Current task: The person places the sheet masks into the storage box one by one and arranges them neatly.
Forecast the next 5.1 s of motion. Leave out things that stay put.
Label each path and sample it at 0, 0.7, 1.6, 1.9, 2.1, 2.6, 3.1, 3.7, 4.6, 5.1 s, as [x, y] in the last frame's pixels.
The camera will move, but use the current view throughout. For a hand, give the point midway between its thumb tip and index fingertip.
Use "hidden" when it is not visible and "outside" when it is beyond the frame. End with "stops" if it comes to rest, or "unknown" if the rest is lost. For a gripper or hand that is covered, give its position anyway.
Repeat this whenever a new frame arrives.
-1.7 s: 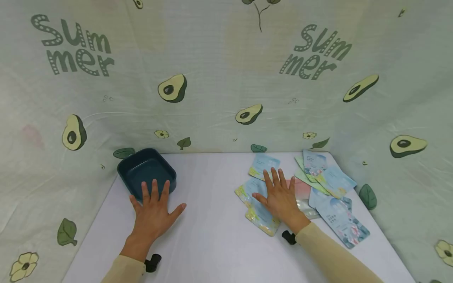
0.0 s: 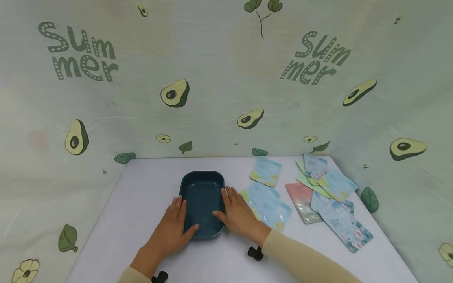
dark teal storage box: [202, 204] [212, 207] [217, 208] stops
light blue and yellow mask packet: [273, 214] [270, 215] [269, 207] [270, 208] [269, 207] [269, 198] [268, 194] [266, 181] [216, 196] [214, 201]
left hand: [190, 215] [195, 218] [200, 223] [201, 223] unknown
right hand: [218, 202] [265, 219] [278, 203] [278, 204] [276, 203] [276, 189] [276, 185] [275, 172] [222, 186] [219, 191]

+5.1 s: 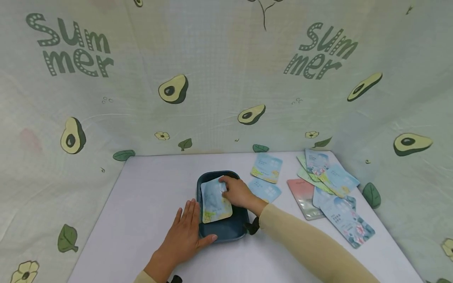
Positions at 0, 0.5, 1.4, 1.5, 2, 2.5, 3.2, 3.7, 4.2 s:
light blue and yellow mask packet: [216, 199] [228, 201] [236, 209] stops
light blue and yellow mask packet: [267, 167] [267, 167] [266, 176] [265, 181] [269, 194] [268, 195] [270, 185] [271, 184] [269, 181]
right hand: [220, 189] [230, 184] [264, 194] [267, 198] [271, 195] [269, 189] [274, 176] [274, 173] [275, 170]

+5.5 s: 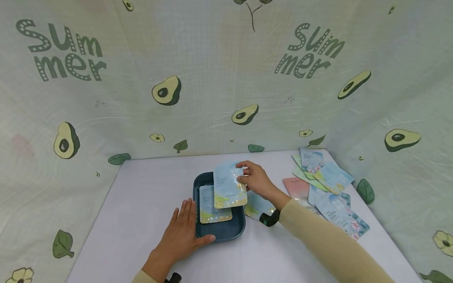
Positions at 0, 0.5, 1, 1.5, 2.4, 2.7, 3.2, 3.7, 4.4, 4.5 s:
light blue and yellow mask packet: [229, 186] [212, 197] [212, 200] [215, 200] [219, 204] stops
light blue and yellow mask packet: [260, 208] [260, 208] [260, 208] [260, 208] [266, 200] [266, 197] [265, 195] [265, 196] [264, 191] [263, 190]
right hand: [237, 174] [218, 185] [216, 189] [221, 187] [264, 208] [263, 205] [265, 188] [264, 190] [266, 181] [265, 179]

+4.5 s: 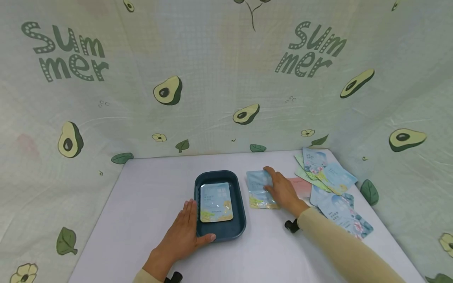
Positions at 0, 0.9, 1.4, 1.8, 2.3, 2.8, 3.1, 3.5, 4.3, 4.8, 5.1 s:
light blue and yellow mask packet: [263, 189] [266, 181] [259, 173] [222, 192] [213, 198] [215, 200] stops
pink and silver mask packet: [302, 190] [302, 190] [302, 190] [302, 190] [302, 190] [302, 190] [302, 190] [302, 190] [303, 197] [285, 195] [270, 193]
right hand: [266, 179] [271, 169] [267, 162] [229, 178] [217, 188] [219, 191] [219, 190] [243, 189] [304, 211] [276, 211] [263, 209]

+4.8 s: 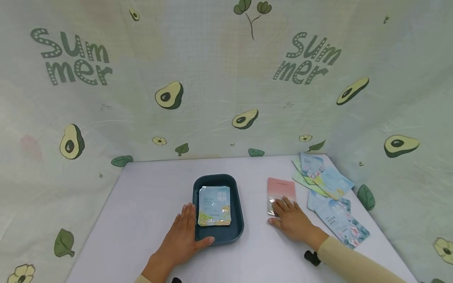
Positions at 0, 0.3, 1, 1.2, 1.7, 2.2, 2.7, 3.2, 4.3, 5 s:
pink and silver mask packet: [282, 198] [268, 196] [267, 197] [268, 196] [268, 196] [266, 195] [266, 188] [266, 192] [226, 190] [214, 202]
right hand: [274, 215] [261, 212] [271, 187] [270, 188] [271, 191] [270, 185] [272, 180] [270, 184] [234, 181] [220, 193]

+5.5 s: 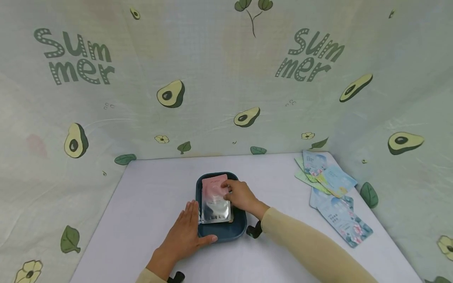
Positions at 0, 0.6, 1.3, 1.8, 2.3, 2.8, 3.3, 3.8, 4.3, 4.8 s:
light blue and yellow mask packet: [337, 181] [337, 181] [337, 181] [337, 181] [336, 178] [301, 177] [271, 190] [268, 195] stops
right hand: [223, 194] [222, 195] [250, 180] [309, 178] [321, 185] [291, 190] [267, 209] [271, 191] stops

